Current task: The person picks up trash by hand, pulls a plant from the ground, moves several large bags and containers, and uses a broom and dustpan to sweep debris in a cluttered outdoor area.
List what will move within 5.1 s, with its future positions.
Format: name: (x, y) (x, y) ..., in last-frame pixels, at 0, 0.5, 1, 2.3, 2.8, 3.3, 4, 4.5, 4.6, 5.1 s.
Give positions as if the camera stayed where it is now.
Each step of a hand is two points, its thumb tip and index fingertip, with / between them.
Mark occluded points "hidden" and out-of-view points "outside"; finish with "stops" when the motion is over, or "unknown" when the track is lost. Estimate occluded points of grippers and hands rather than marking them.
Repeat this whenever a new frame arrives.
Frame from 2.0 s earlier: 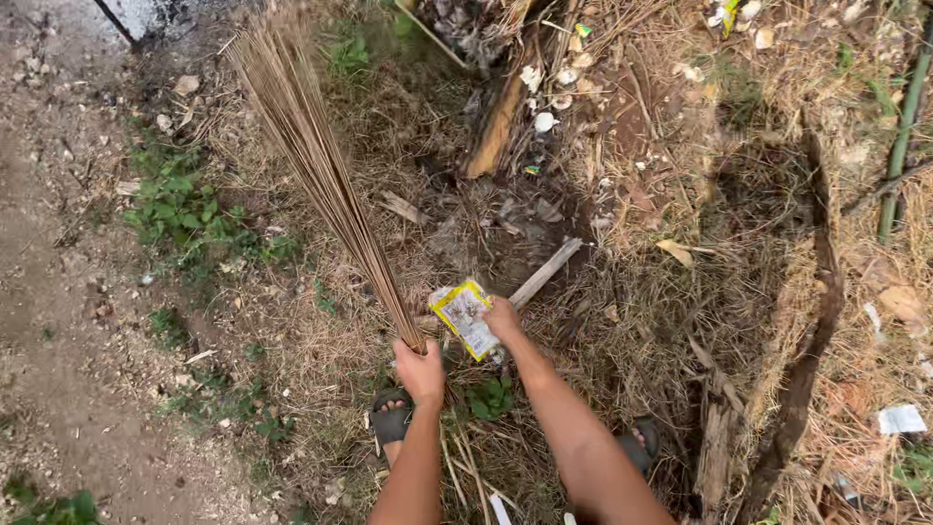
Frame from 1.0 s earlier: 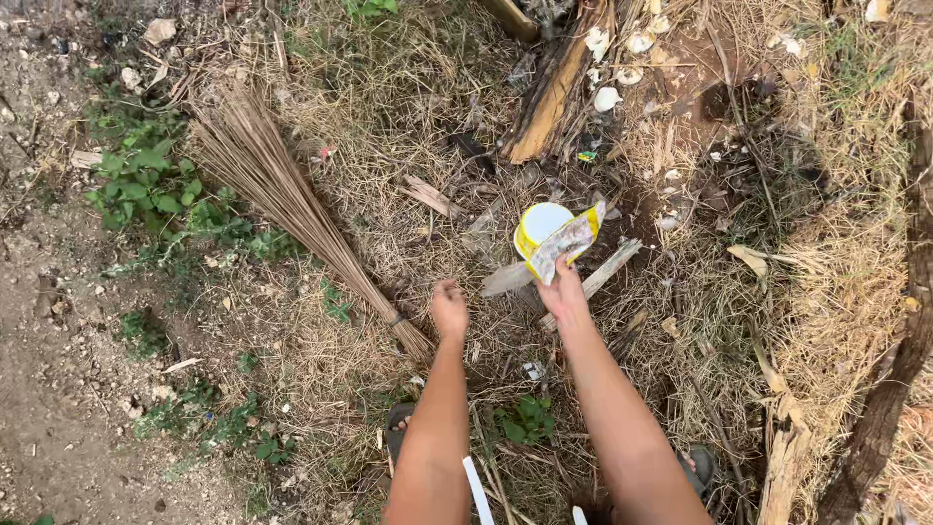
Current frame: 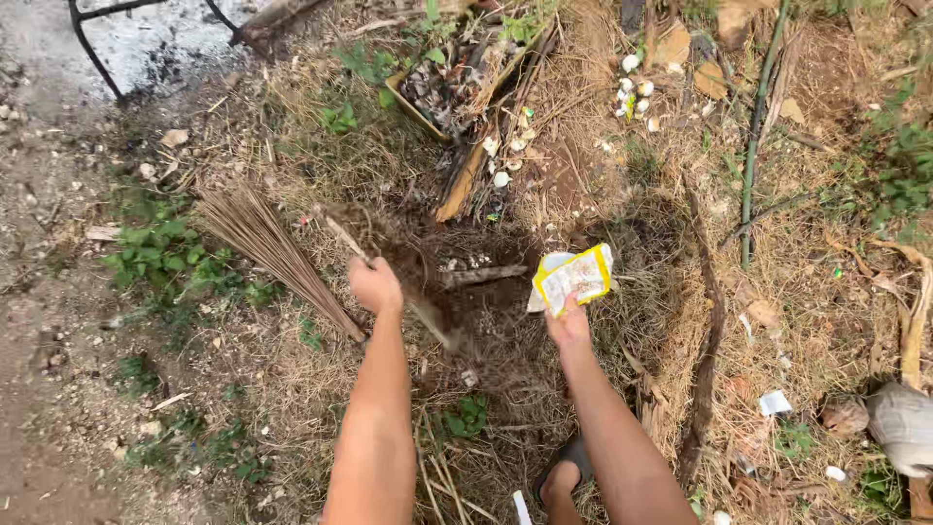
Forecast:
yellow detergent packet: (574, 279) (446, 215) outside outside outside outside outside outside outside outside
white and yellow paper cup: (554, 268) hidden hidden outside outside outside outside outside outside outside
dirty flat plastic tray: (391, 280) (35, 137) outside outside outside outside outside outside outside outside
left hand: (374, 259)/(369, 260) (17, 201)/outside outside outside outside outside outside outside outside outside
right hand: (578, 282)/(568, 274) (452, 219)/(450, 205) outside outside outside outside outside outside outside outside

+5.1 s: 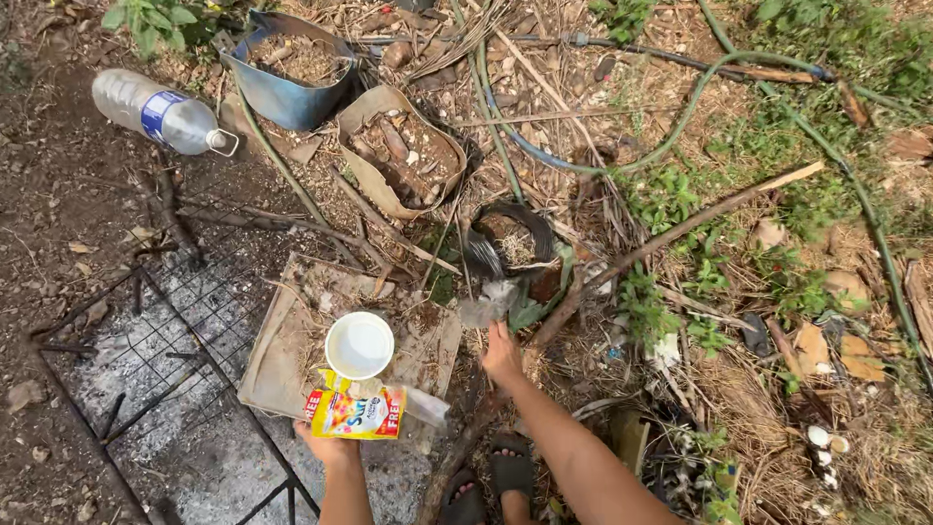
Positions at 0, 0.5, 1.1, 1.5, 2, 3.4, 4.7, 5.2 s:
yellow detergent packet: (356, 413) (388, 379) (397, 357) (394, 347) (392, 355) (353, 423) outside outside
white and yellow paper cup: (359, 346) (390, 328) (400, 308) (396, 301) (393, 311) (353, 356) outside outside
dirty flat plastic tray: (353, 350) (388, 333) (398, 312) (396, 304) (392, 313) (350, 363) outside outside
crumpled clear plastic bag: (488, 303) (500, 300) (627, 299) (601, 288) (599, 289) (693, 337) outside outside
left hand: (299, 409)/(311, 391) (344, 371)/(353, 359) (360, 347)/(376, 330) (355, 340)/(373, 321) (357, 346)/(368, 332) (292, 420)/(311, 398) outside outside
right hand: (488, 355)/(495, 321) (492, 320)/(484, 303) (614, 306)/(621, 302) (589, 295)/(595, 288) (602, 294)/(606, 288) (695, 346)/(712, 347) outside outside

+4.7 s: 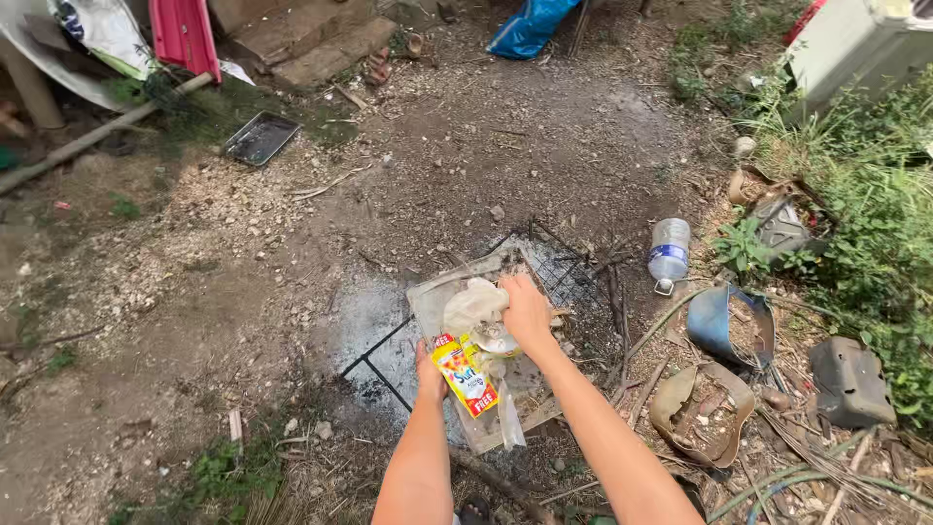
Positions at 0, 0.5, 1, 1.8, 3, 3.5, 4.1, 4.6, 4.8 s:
yellow detergent packet: (462, 375) (304, 424) (136, 423) (156, 222) (292, 58) (345, 16) outside outside outside
white and yellow paper cup: (496, 338) (316, 333) (129, 325) hidden hidden outside outside outside outside
dirty flat plastic tray: (493, 344) (305, 374) (119, 373) (160, 174) (304, 27) outside outside outside outside
crumpled clear plastic bag: (477, 306) (261, 343) (38, 351) (116, 139) (267, 3) outside outside outside outside
left hand: (442, 336)/(427, 326) (220, 406)/(250, 380) (22, 432)/(44, 405) (92, 196)/(106, 188) (270, 29)/(265, 21) outside outside outside outside
right hand: (510, 308)/(502, 285) (272, 418)/(251, 370) (63, 402)/(49, 374) (139, 169)/(121, 142) (272, 6)/(286, 5) outside outside outside outside

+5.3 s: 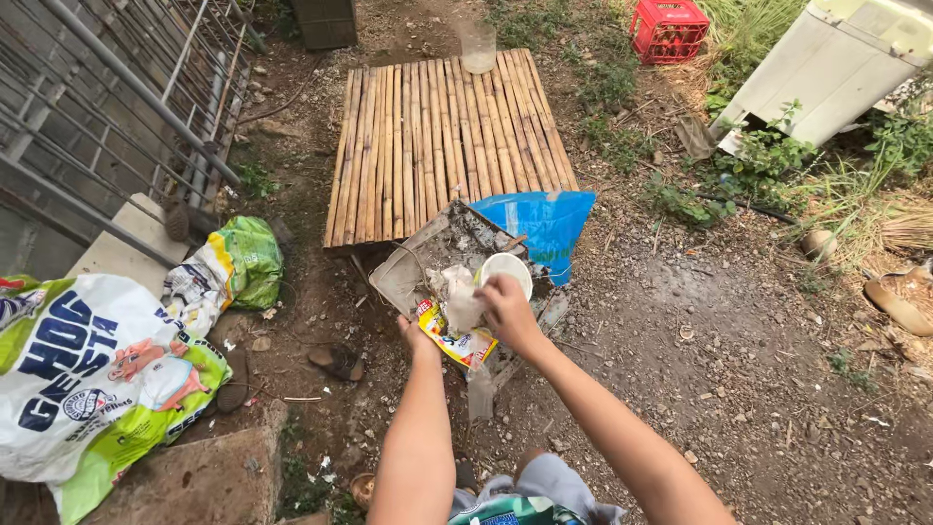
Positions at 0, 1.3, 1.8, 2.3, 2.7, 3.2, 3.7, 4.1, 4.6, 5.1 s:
yellow detergent packet: (456, 338) (484, 124) (548, 164) (568, 208) hidden hidden hidden hidden hidden hidden
white and yellow paper cup: (504, 277) (495, 212) (464, 219) (460, 226) (462, 231) (467, 191) (478, 224) (500, 189) (502, 183) (458, 188)
dirty flat plastic tray: (466, 289) (472, 214) (441, 225) (437, 232) (437, 239) (437, 240) (451, 239) (450, 248) (439, 266) (374, 285)
crumpled clear plastic bag: (458, 296) (498, 125) (554, 169) (563, 211) (542, 239) hidden hidden hidden hidden hidden
left hand: (415, 308)/(404, 298) (432, 226)/(424, 224) (414, 244)/(409, 245) (413, 251)/(406, 252) (416, 263)/(409, 264) (416, 266)/(409, 266) (426, 264)/(419, 265) (417, 273)/(411, 272) (417, 292)/(411, 294) (380, 282)/(369, 272)
right hand: (486, 309)/(478, 294) (489, 130)/(485, 119) (545, 165)/(551, 164) (562, 203)/(567, 209) (527, 233)/(536, 242) (468, 216)/(457, 195) (460, 243)/(443, 237) (516, 169)/(522, 159) (514, 208)/(507, 191) (464, 201)/(462, 193)

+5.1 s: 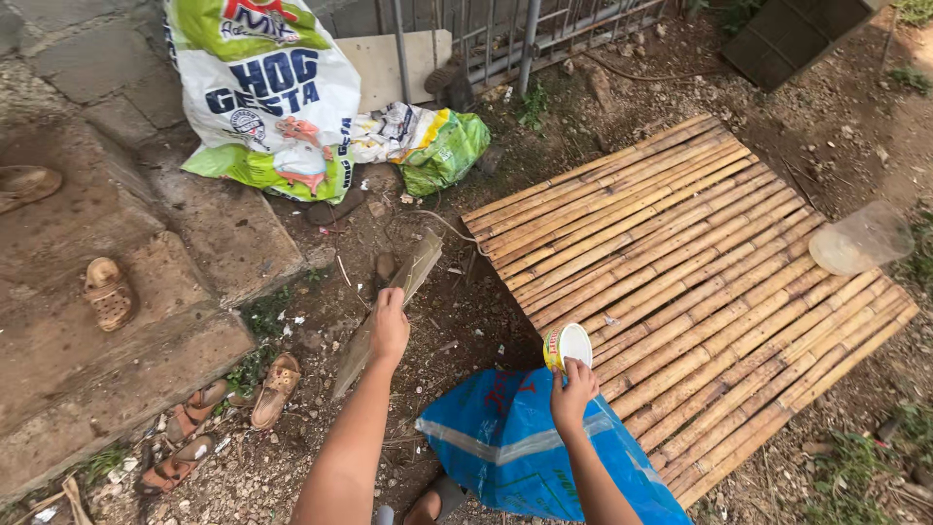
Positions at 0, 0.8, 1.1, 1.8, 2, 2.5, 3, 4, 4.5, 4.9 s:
white and yellow paper cup: (569, 347) (264, 317) (240, 302) (351, 166) (375, 140) (397, 71) (399, 74) (402, 108) (314, 183) (43, 288)
dirty flat plastic tray: (388, 312) (251, 358) (226, 337) (315, 176) (340, 141) (367, 71) (369, 72) (370, 100) (283, 196) (5, 327)
green and white feed sack: (265, 95) (265, 95) (265, 95) (265, 95) (265, 95) (275, 95) (277, 124) (269, 158) (304, 88) (304, 88)
left hand: (396, 316)/(399, 299) (223, 339)/(217, 314) (205, 313)/(193, 284) (279, 153)/(248, 130) (266, 126)/(234, 109) (330, 42)/(325, 41) (298, 53)/(293, 52) (277, 143)/(278, 138) (190, 193)/(193, 162) outside
right hand: (554, 363)/(564, 355) (264, 344)/(254, 330) (218, 351)/(223, 319) (324, 180)/(330, 167) (347, 148)/(354, 138) (375, 73)/(381, 65) (380, 77)/(387, 70) (377, 117)/(386, 109) (292, 198)/(297, 184) (47, 324)/(33, 311)

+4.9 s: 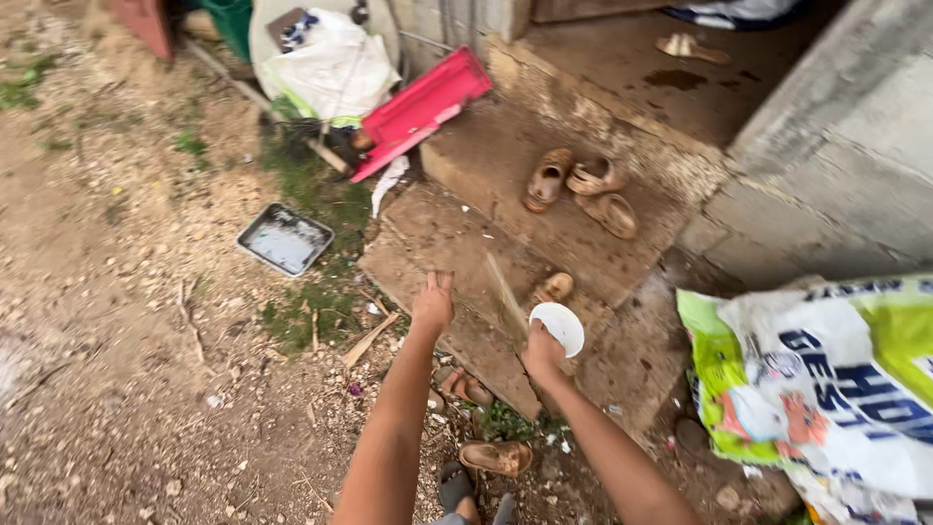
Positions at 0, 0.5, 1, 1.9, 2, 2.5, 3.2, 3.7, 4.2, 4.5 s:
white and yellow paper cup: (555, 330) (274, 284) (183, 213) (135, 117) (122, 109) (163, 66) (178, 61) (115, 83) (2, 108) outside
dirty flat plastic tray: (516, 318) (266, 330) (194, 247) (155, 139) (143, 131) (199, 73) (216, 64) (160, 86) (61, 96) outside
crumpled white and green feed sack: (329, 66) (329, 66) (329, 66) (329, 66) (329, 66) (329, 66) (338, 77) (265, 10) (109, 24) (75, 101)
left hand: (446, 305)/(449, 273) (259, 334)/(261, 291) (199, 250)/(193, 239) (149, 131)/(146, 130) (141, 121)/(141, 121) (184, 66)/(174, 64) (198, 62)/(186, 53) (140, 78)/(147, 77) (36, 87)/(15, 83) outside
right hand: (527, 345)/(534, 329) (289, 324)/(276, 318) (222, 234)/(200, 232) (238, 96)/(232, 66) (235, 91)/(232, 59) (259, 67)/(260, 35) (323, 32)/(326, 32) outside outside (59, 13)/(57, 12)

